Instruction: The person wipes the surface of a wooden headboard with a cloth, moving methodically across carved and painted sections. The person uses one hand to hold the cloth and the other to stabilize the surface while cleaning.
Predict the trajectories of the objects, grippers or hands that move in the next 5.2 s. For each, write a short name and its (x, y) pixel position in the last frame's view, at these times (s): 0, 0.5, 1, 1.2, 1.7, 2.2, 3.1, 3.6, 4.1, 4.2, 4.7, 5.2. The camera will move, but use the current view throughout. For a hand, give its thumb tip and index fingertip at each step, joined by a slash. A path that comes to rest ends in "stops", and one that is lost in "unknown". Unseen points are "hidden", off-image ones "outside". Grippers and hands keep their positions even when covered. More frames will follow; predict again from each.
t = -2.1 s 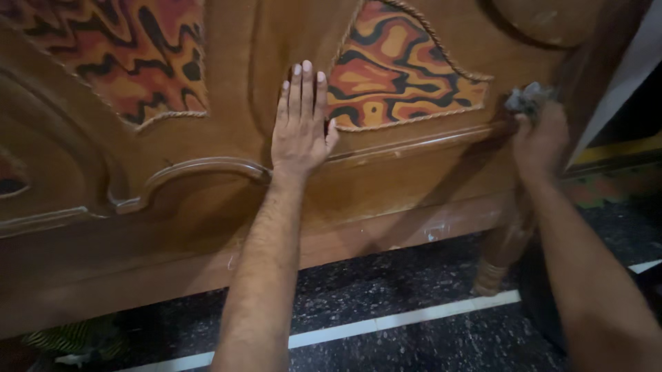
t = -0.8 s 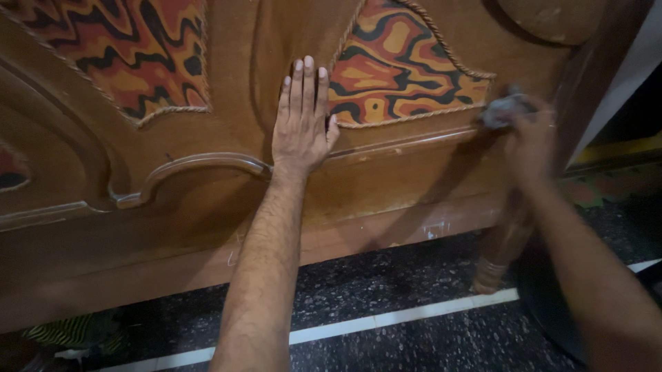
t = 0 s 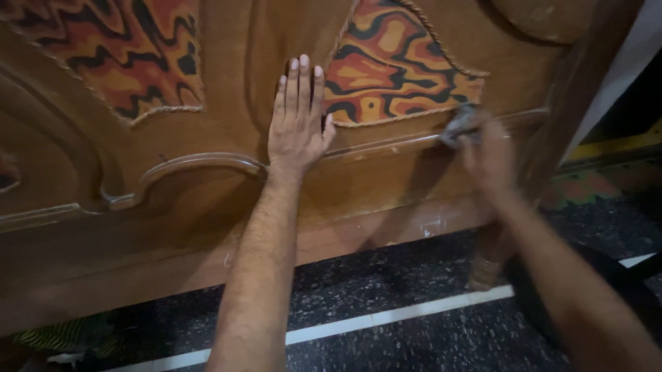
gray cleaning cloth: (461, 124) (474, 126) (356, 147) (385, 142) (504, 123) (345, 152) (298, 84) outside (231, 22) outside outside outside
left hand: (327, 117)/(314, 66) (327, 116)/(314, 66) (327, 116)/(313, 66) (328, 117)/(313, 67) (331, 118)/(315, 68) (331, 118)/(316, 70) (216, 105)/(221, 41) (218, 109)/(224, 37) (218, 102)/(218, 46) (213, 105)/(222, 46) (211, 112)/(216, 41) outside
right hand: (464, 137)/(473, 120) (474, 141)/(474, 119) (360, 168)/(342, 150) (399, 164)/(373, 147) (500, 142)/(501, 126) (351, 167)/(337, 153) (316, 105)/(293, 77) outside (255, 34)/(205, 15) outside outside outside

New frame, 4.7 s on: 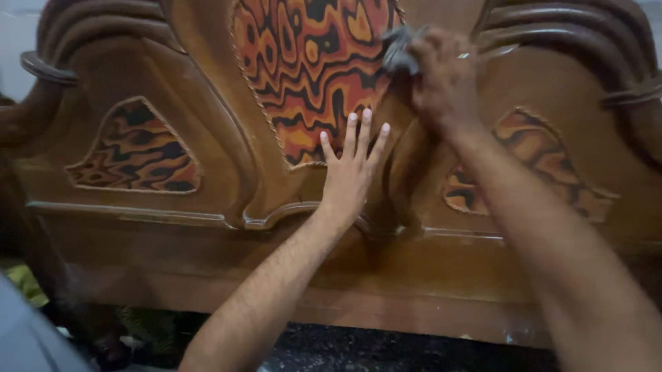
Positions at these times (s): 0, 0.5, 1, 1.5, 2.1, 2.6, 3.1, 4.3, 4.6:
gray cleaning cloth: (400, 50) (415, 72) (401, 79) (266, 49) (320, 136) (237, 38) (265, 93) (195, 61) (229, 102)
left hand: (357, 169)/(385, 122) (410, 89)/(422, 24) (385, 80)/(416, 34) (278, 83)/(255, 39) (335, 169)/(329, 132) (270, 65)/(236, 26) (285, 134)/(261, 90) (224, 84)/(199, 51) (264, 130)/(247, 96)
right hand: (421, 73)/(416, 42) (420, 83)/(426, 35) (410, 90)/(414, 37) (391, 89)/(395, 48) (389, 94)/(398, 54) (387, 95)/(395, 58) (386, 106)/(395, 73) (374, 115)/(379, 77) (374, 116)/(380, 79)

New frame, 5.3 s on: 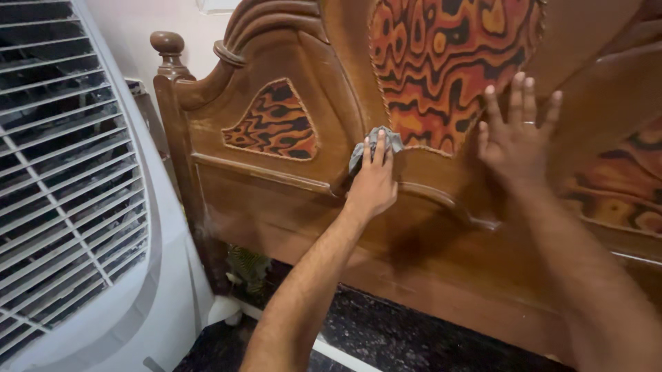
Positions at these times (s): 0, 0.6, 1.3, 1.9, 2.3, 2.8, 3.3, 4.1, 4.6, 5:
gray cleaning cloth: (375, 147) (423, 178) (535, 269) (575, 220) (535, 159) (607, 64) outside outside outside outside
left hand: (393, 182)/(386, 143) (420, 192)/(427, 162) (538, 249)/(518, 220) (573, 267)/(602, 205) (512, 180)/(515, 146) (451, 147)/(467, 72) (449, 122)/(470, 71) (451, 124)/(469, 74) (452, 127)/(474, 74) (450, 130)/(472, 75)
right hand: (482, 124)/(495, 91) (477, 187)/(481, 155) (539, 303)/(579, 243) (577, 217)/(574, 197) (536, 167)/(538, 145) (569, 110)/(589, 61) outside outside outside outside

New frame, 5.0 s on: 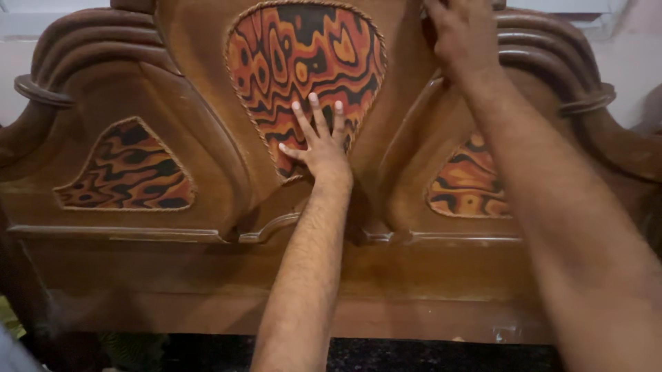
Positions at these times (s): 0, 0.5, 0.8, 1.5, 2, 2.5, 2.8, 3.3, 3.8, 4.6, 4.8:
gray cleaning cloth: (426, 10) (402, 58) (426, 33) (369, 132) (408, 68) (377, 122) (394, 99) (360, 201) (368, 153) (362, 224) (372, 151)
right hand: (433, 25)/outside (415, 86)/(395, 57) (438, 63)/(423, 36) (382, 154)/(366, 146) (411, 103)/(398, 80) (389, 146)/(379, 135) (399, 133)/(384, 109) (391, 217)/(372, 210) (383, 147)/(378, 121) (376, 218)/(363, 210) (383, 143)/(370, 128)

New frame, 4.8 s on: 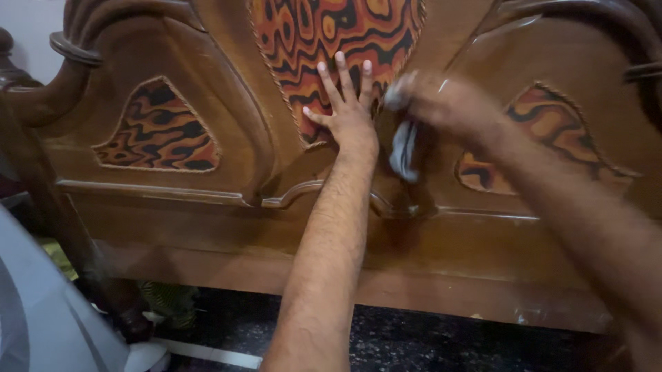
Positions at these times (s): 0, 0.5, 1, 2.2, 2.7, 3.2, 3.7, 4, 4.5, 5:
gray cleaning cloth: (402, 119) (407, 88) (442, 69) (420, 112) (434, 83) (453, 36) (383, 56) (423, 30) (418, 33) (495, 22)
left hand: (353, 114)/(368, 57) (351, 119)/(368, 60) (351, 117)/(369, 57) (353, 110)/(366, 57) (349, 117)/(370, 60) (356, 112)/(369, 59) (357, 111)/(368, 60) (353, 114)/(369, 60) (363, 104)/(368, 55) (357, 113)/(370, 58)
right hand: (415, 110)/(401, 92) (411, 104)/(401, 79) (459, 44)/(461, 22) (447, 143)/(417, 118) (454, 106)/(437, 90) (461, 46)/(441, 24) (411, 76)/(398, 60) (440, 49)/(426, 34) (434, 52)/(426, 17) (512, 37)/(501, 18)

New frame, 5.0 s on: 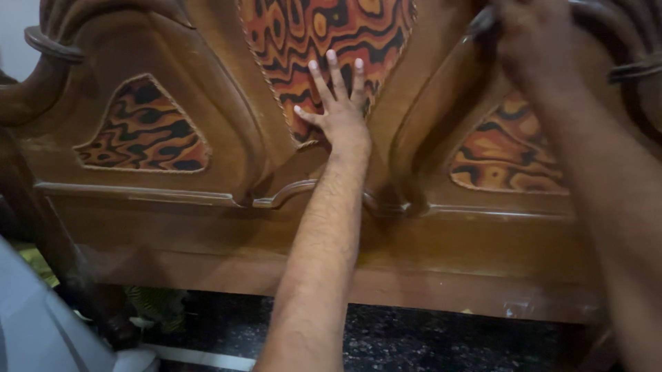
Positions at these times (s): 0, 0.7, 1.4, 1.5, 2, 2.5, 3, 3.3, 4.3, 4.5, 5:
gray cleaning cloth: (483, 23) (530, 23) (583, 23) (626, 24) (519, 18) (549, 49) (535, 129) (495, 162) (465, 210) (523, 215) (537, 212)
left hand: (347, 112)/(361, 57) (345, 113)/(360, 56) (354, 105)/(362, 57) (354, 105)/(362, 57) (341, 114)/(360, 58) (348, 107)/(360, 54) (395, 162)/(396, 92) (442, 199)/(456, 152) (392, 231)/(401, 204) (395, 227)/(399, 204) (397, 227)/(399, 203)

